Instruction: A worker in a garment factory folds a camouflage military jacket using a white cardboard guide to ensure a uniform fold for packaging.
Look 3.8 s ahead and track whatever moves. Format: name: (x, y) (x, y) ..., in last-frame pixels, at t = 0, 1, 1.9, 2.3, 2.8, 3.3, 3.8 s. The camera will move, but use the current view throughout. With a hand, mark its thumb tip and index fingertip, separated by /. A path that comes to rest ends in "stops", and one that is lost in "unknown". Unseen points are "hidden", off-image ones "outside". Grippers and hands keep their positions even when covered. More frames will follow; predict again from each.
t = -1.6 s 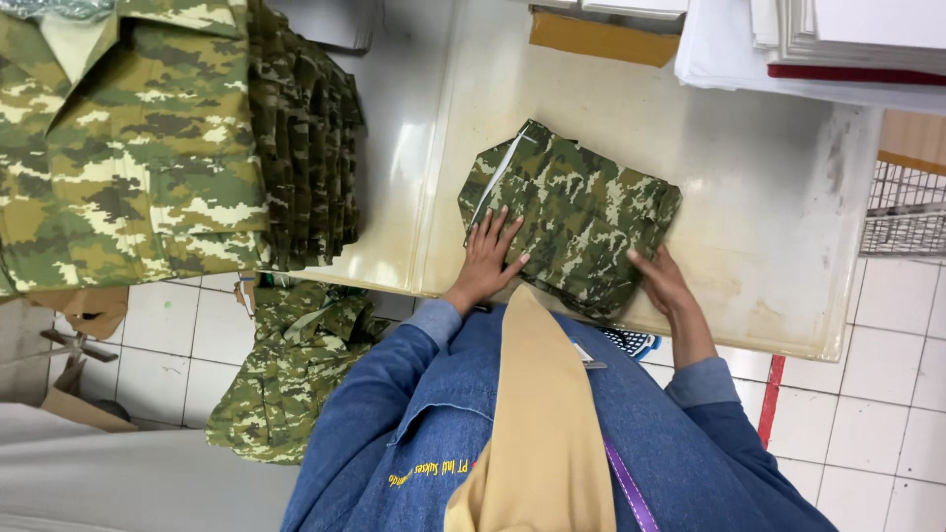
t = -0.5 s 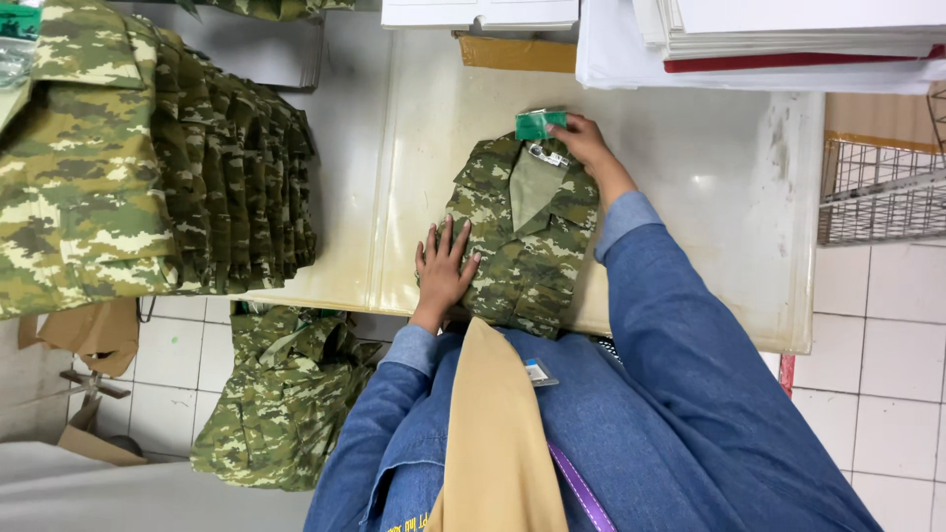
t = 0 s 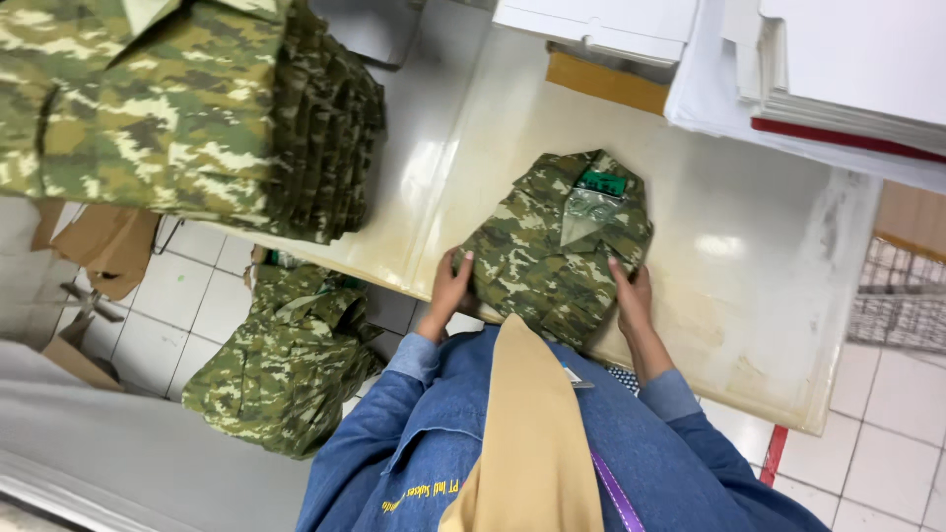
folded camouflage jacket: (559, 245) (251, 129) (183, 88) stops
camouflage jacket: (281, 362) (281, 362) (245, 366) (178, 387) (278, 356) (489, 376) (615, 298)
left hand: (477, 258)/(466, 251) (106, 182)/(64, 148) (336, 327)/(333, 311) (273, 342)/(261, 346) (304, 354)/(322, 354) (316, 331)/(328, 322) (510, 312)/(521, 285)
right hand: (618, 254)/(636, 267) (245, 43)/(254, 9) (387, 277)/(379, 274) (266, 387)/(287, 328) (325, 407)/(310, 388) (702, 452)/(703, 419) (633, 322)/(648, 295)

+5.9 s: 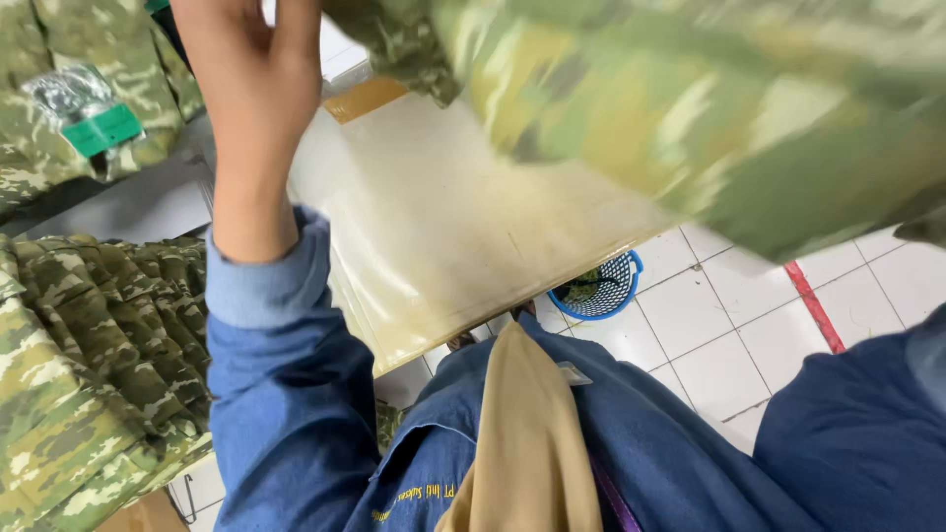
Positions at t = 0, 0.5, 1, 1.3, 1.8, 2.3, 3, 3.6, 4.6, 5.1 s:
camouflage jacket: (695, 111) (500, 194) (501, 194) (514, 190) (518, 194) (482, 209) (528, 217) (538, 179) stops
white cardboard folding guide: hidden hidden outside outside outside outside (457, 139) (472, 204) (433, 257) (435, 257)
right hand: (939, 363)/(922, 331) (469, 306)/(443, 293) (695, 175)/(712, 174) (514, 237)/(501, 212) (598, 157)/(605, 137) outside (406, 268)/(396, 261) (526, 187)/(527, 178) (484, 233)/(489, 204) (479, 228)/(484, 217)

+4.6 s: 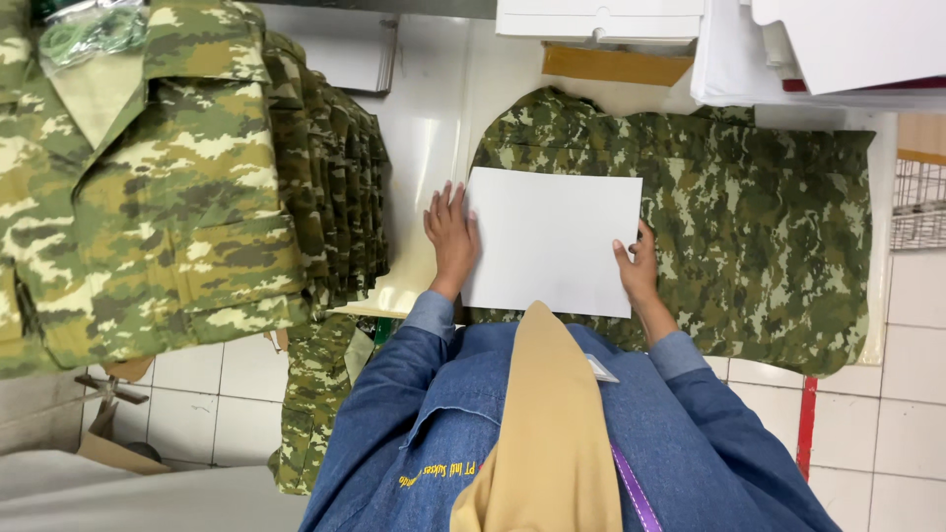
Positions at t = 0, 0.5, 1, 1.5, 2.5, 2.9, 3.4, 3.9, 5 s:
camouflage jacket: (680, 236) (680, 236) (693, 226) (697, 247) (678, 244) (680, 244) (663, 259) (653, 254) (662, 261)
white cardboard folding guide: (551, 241) (545, 240) (543, 244) (550, 270) (534, 273) stops
left hand: (474, 226)/(465, 198) (515, 245)/(508, 200) (512, 244)/(504, 194) (516, 242)/(528, 193) (508, 273)/(511, 217) (509, 269)/(515, 223) (508, 270)/(507, 235) (510, 267)/(515, 238) (505, 261)/(511, 251)
right hand: (617, 250)/(639, 227) (612, 241)/(621, 234) (601, 150)/(607, 150) (614, 233)/(599, 234) (806, 189)/(820, 173) (767, 202)/(791, 165) (826, 279)/(858, 265) (693, 293)/(718, 246) (653, 360)/(652, 311)

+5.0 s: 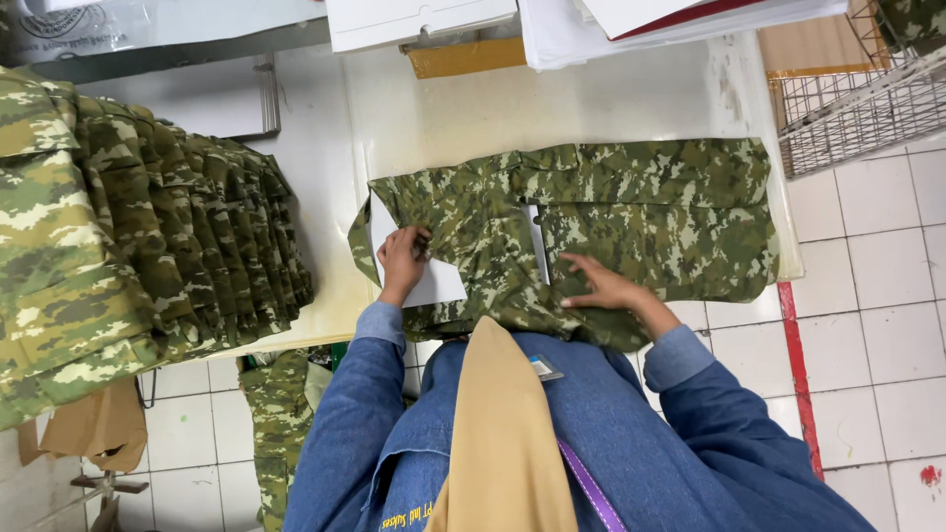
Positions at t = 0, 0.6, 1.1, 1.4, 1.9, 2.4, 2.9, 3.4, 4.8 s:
camouflage jacket: (576, 229) (579, 231) (583, 231) (576, 231) (565, 221) (570, 222) (571, 211) (553, 211) (570, 214)
left hand: (428, 265)/(429, 254) (448, 298)/(436, 260) (442, 308)/(436, 262) (440, 307)/(434, 260) (424, 265)/(423, 253) (424, 258)/(418, 250) (423, 245)/(415, 244) (423, 241)/(418, 244) (427, 248)/(416, 244)
right hand: (568, 324)/(563, 278) (634, 205)/(649, 178) (532, 359)/(540, 371) (507, 353)/(528, 348) (530, 189)/(525, 173) (693, 284)/(700, 255) (664, 156)/(667, 125) (471, 108)/(456, 105) (752, 194)/(739, 185)

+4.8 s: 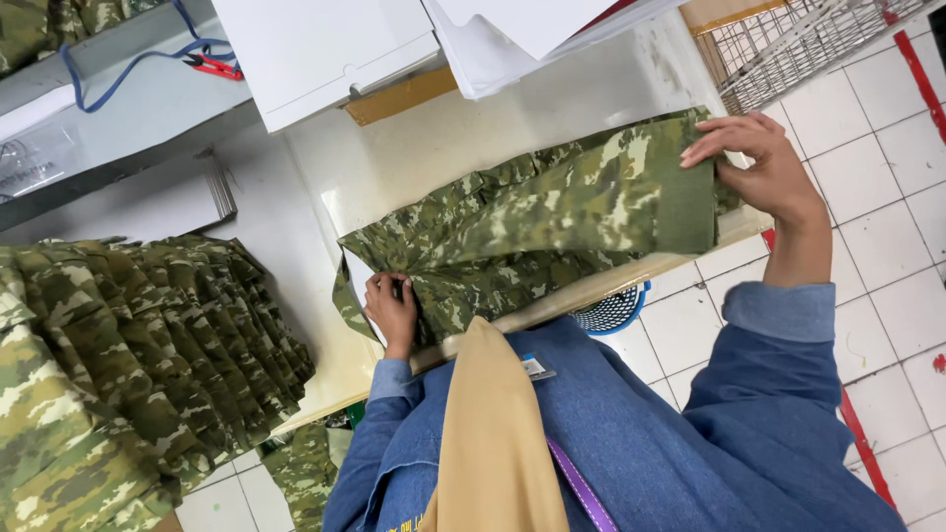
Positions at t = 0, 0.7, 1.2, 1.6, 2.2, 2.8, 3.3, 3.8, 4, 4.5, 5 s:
camouflage jacket: (540, 229) (538, 231) (514, 231) (515, 219) (505, 228) (471, 245) (493, 236) (493, 236) (506, 233) (527, 236) (530, 239)
left hand: (410, 292)/(398, 290) (407, 292)/(396, 297) (403, 293)/(397, 298) (401, 291)/(395, 297) (401, 291)/(395, 297) (402, 297)/(372, 299) (405, 298)/(379, 299) (402, 297)/(381, 299) (405, 295)/(384, 296) (412, 303)/(395, 288) (414, 313)/(428, 291)
right hand: (707, 174)/(692, 170) (397, 287)/(401, 280) (426, 80)/(425, 64) (453, 37)/(456, 19) (415, 113)/(418, 94) (392, 300)/(381, 297) (392, 297)/(381, 297) (392, 293)/(387, 300) (393, 294)/(391, 300) (495, 259)/(482, 251) (605, 219)/(627, 225)

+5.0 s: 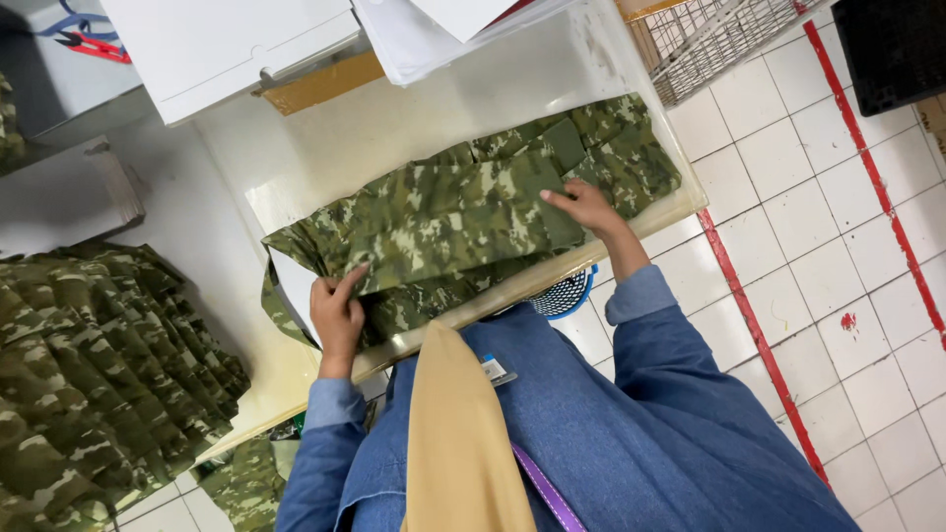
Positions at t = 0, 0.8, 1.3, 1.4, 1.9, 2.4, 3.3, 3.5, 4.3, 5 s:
camouflage jacket: (473, 222) (453, 210) (394, 234) (377, 240) (299, 222) (300, 206) (358, 251) (357, 252) (380, 258) (416, 259)
white cardboard folding guide: (293, 284) (293, 284) (293, 284) (293, 284) (293, 284) (293, 284) (293, 284) (293, 284) (293, 284) (341, 264)
left hand: (354, 304)/(368, 280) (438, 274)/(437, 253) (467, 316)/(457, 303) (461, 315)/(442, 334) (361, 313)/(329, 317) (340, 294)/(321, 303) (313, 252)/(292, 252) (314, 257)/(244, 234) (328, 268)/(315, 247) (369, 322)/(370, 324)
right hand: (546, 199)/(568, 204) (601, 160)/(644, 141) (395, 189)/(390, 161) (279, 223)/(294, 197) (417, 253)/(413, 221) (390, 224)/(424, 229) (338, 196)/(339, 155) (357, 211)/(324, 166) (361, 209)/(360, 195) (315, 229)/(331, 212)

